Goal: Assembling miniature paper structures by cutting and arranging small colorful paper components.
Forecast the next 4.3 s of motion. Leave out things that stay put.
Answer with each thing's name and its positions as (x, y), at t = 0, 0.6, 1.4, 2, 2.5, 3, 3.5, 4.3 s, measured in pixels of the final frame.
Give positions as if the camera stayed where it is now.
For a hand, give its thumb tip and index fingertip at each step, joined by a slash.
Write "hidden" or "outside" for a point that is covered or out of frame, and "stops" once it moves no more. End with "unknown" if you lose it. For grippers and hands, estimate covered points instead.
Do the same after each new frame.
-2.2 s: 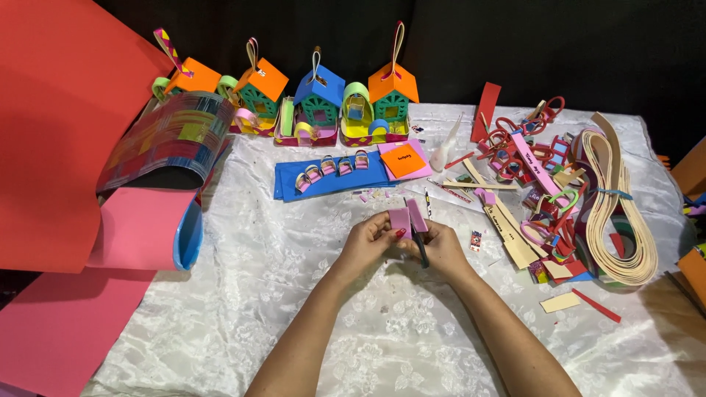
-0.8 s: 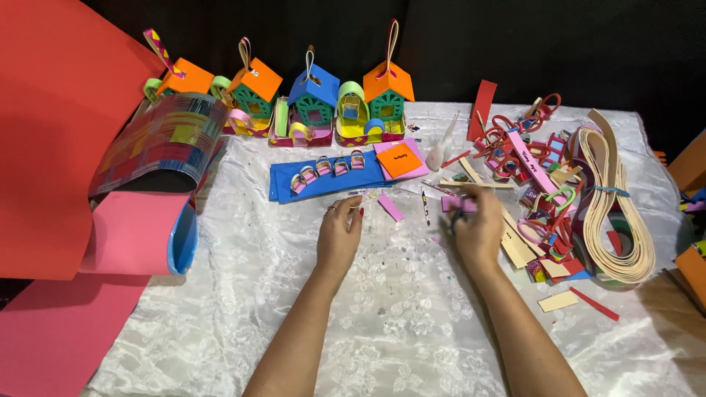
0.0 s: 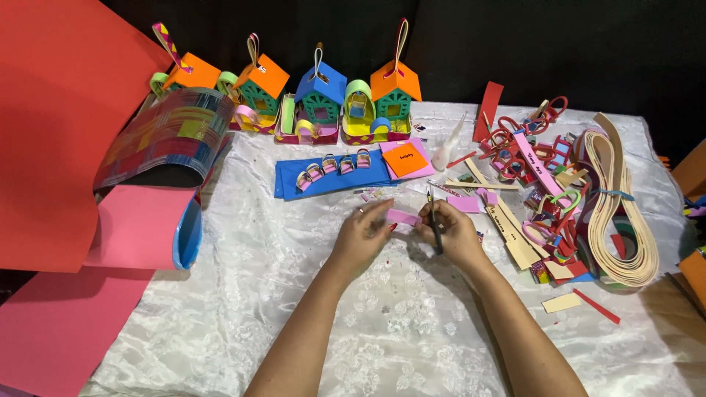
black-handled scissors: (434, 224) (447, 215) (442, 218) (435, 222) (423, 238) (426, 237) (418, 243) (417, 246)
small pink paper strip: (403, 217) (409, 218) (406, 217) (401, 216) (392, 207) (402, 209) (399, 215) (397, 216)
left hand: (387, 233)/(393, 205) (401, 231)/(400, 213) (401, 226)/(401, 211) (399, 224)/(399, 213) (391, 221)/(385, 204) (388, 218)/(386, 199) (396, 226)/(390, 201) (393, 229)/(381, 196)
right hand: (409, 230)/(417, 216) (421, 220)/(427, 208) (416, 221)/(426, 207) (409, 225)/(420, 212) (403, 249)/(408, 240) (405, 244)/(406, 239) (400, 252)/(401, 244) (401, 254)/(403, 248)

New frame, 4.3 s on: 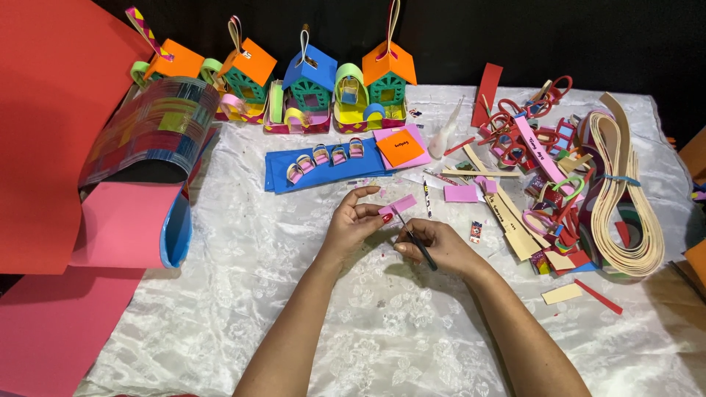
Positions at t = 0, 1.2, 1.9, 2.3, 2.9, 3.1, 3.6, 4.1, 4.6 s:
black-handled scissors: (413, 238) (412, 237) (413, 236) (413, 236) (413, 236) (413, 236) (412, 235) (412, 236) (427, 219)
left hand: (387, 222)/(375, 187) (388, 214)/(384, 201) (388, 214)/(385, 201) (389, 213)/(385, 202) (388, 213)/(385, 201) (388, 212)/(385, 201) (391, 215)/(388, 203) (391, 215)/(388, 203) (379, 212)/(378, 197)
right hand: (396, 248)/(398, 241) (394, 246)/(397, 245) (393, 245)/(398, 243) (395, 246)/(397, 242) (393, 245)/(397, 246) (393, 246)/(399, 247) (393, 245)/(400, 246) (390, 245)/(402, 248) (402, 232)/(413, 209)

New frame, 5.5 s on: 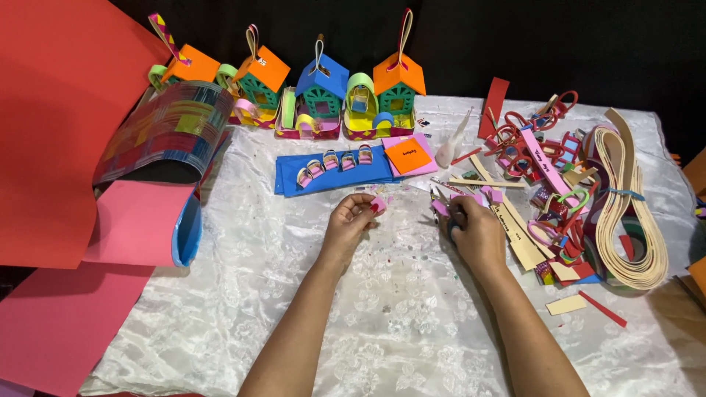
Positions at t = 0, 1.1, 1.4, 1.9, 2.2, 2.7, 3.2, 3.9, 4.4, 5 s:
black-handled scissors: (448, 210) (447, 210) (448, 210) (443, 229) (434, 227) (438, 222) (448, 218) (456, 212) stops
small pink paper strip: (378, 204) (387, 211) (395, 219) (398, 216) (404, 218) (383, 206) (388, 212) (391, 213) stops
left hand: (374, 211)/(372, 197) (386, 222)/(390, 203) (393, 229)/(396, 204) (397, 223)/(394, 201) (401, 226)/(402, 206) (377, 214)/(377, 190) (388, 222)/(389, 201) (389, 226)/(391, 204) stops
right hand: (455, 225)/(451, 204) (438, 221)/(448, 201) (439, 222)/(448, 203) (420, 231)/(430, 210) (411, 234)/(419, 213) (422, 234)/(436, 219) (447, 237)/(458, 220) (458, 227)/(465, 214) (457, 225)/(457, 211) (490, 211)/(496, 201)

